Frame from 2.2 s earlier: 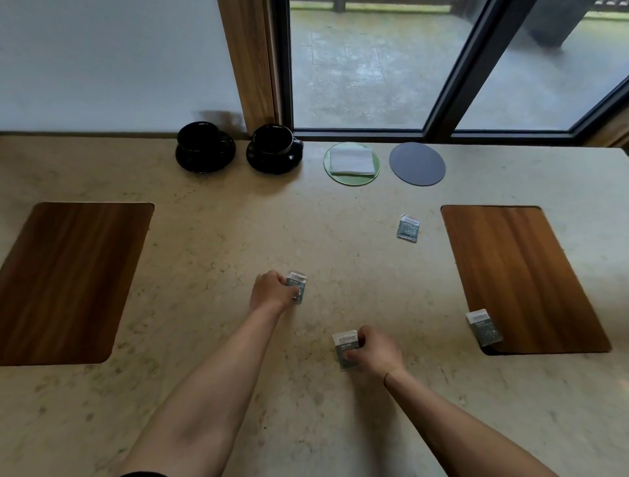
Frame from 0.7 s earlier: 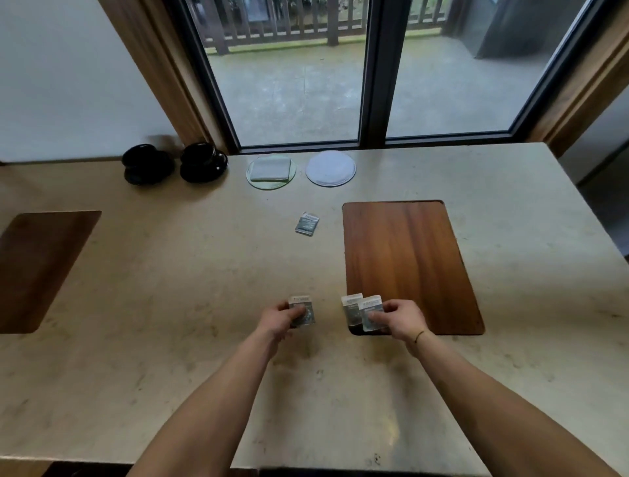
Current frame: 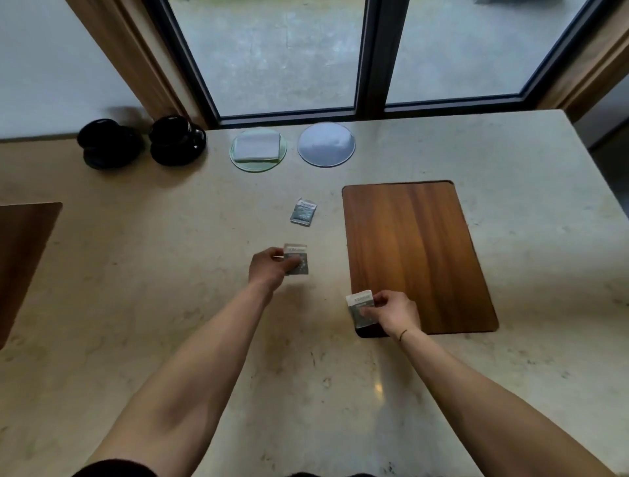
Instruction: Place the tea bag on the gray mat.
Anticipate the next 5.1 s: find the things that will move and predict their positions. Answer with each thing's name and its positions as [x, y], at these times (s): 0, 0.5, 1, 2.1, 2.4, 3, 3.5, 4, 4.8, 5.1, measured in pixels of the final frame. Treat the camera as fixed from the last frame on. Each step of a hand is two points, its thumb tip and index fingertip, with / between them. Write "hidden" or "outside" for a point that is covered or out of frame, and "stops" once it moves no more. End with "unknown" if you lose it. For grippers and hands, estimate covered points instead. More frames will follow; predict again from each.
green and white tea bag: [296, 260] [295, 213] [307, 209] [294, 215] [299, 194] [309, 147] [314, 140] [313, 142] hidden hidden
green and white tea bag: [362, 309] [356, 306] [355, 306] [343, 235] [346, 192] [344, 145] stops
left hand: [299, 261]/[291, 257] [301, 217]/[292, 212] [309, 217]/[299, 209] [295, 214]/[294, 213] [300, 191]/[297, 190] [308, 146]/[304, 145] [315, 140]/[308, 138] [311, 140]/[303, 138] [350, 152]/[343, 129] [347, 151]/[342, 132]
right hand: [361, 309]/[370, 301] [357, 306]/[369, 295] [356, 306]/[365, 297] [341, 230]/[344, 229] [346, 190]/[348, 189] [343, 145]/[348, 141] [342, 138]/[347, 132] [343, 139]/[355, 130] [354, 158]/[356, 145] [354, 159]/[358, 143]

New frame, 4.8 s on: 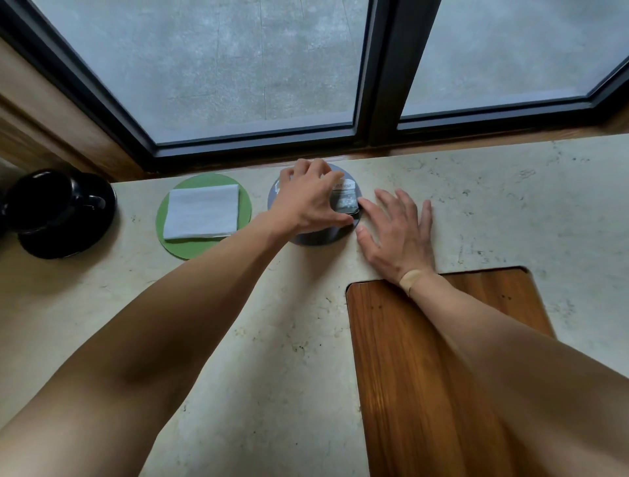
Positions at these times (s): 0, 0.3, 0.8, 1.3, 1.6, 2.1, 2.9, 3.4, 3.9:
left hand: [353, 217]/[341, 175] [350, 215]/[340, 179] [349, 213]/[334, 180] [350, 213]/[336, 179] [350, 213]/[337, 178] [342, 213]/[332, 167] [293, 223]/[289, 173] [294, 217]/[292, 175] [294, 217]/[288, 173]
right hand: [361, 228]/[363, 200] [362, 228]/[365, 197] [363, 227]/[364, 196] [362, 228]/[364, 197] [363, 228]/[364, 198] [364, 227]/[369, 197] [295, 242]/[315, 203] stops

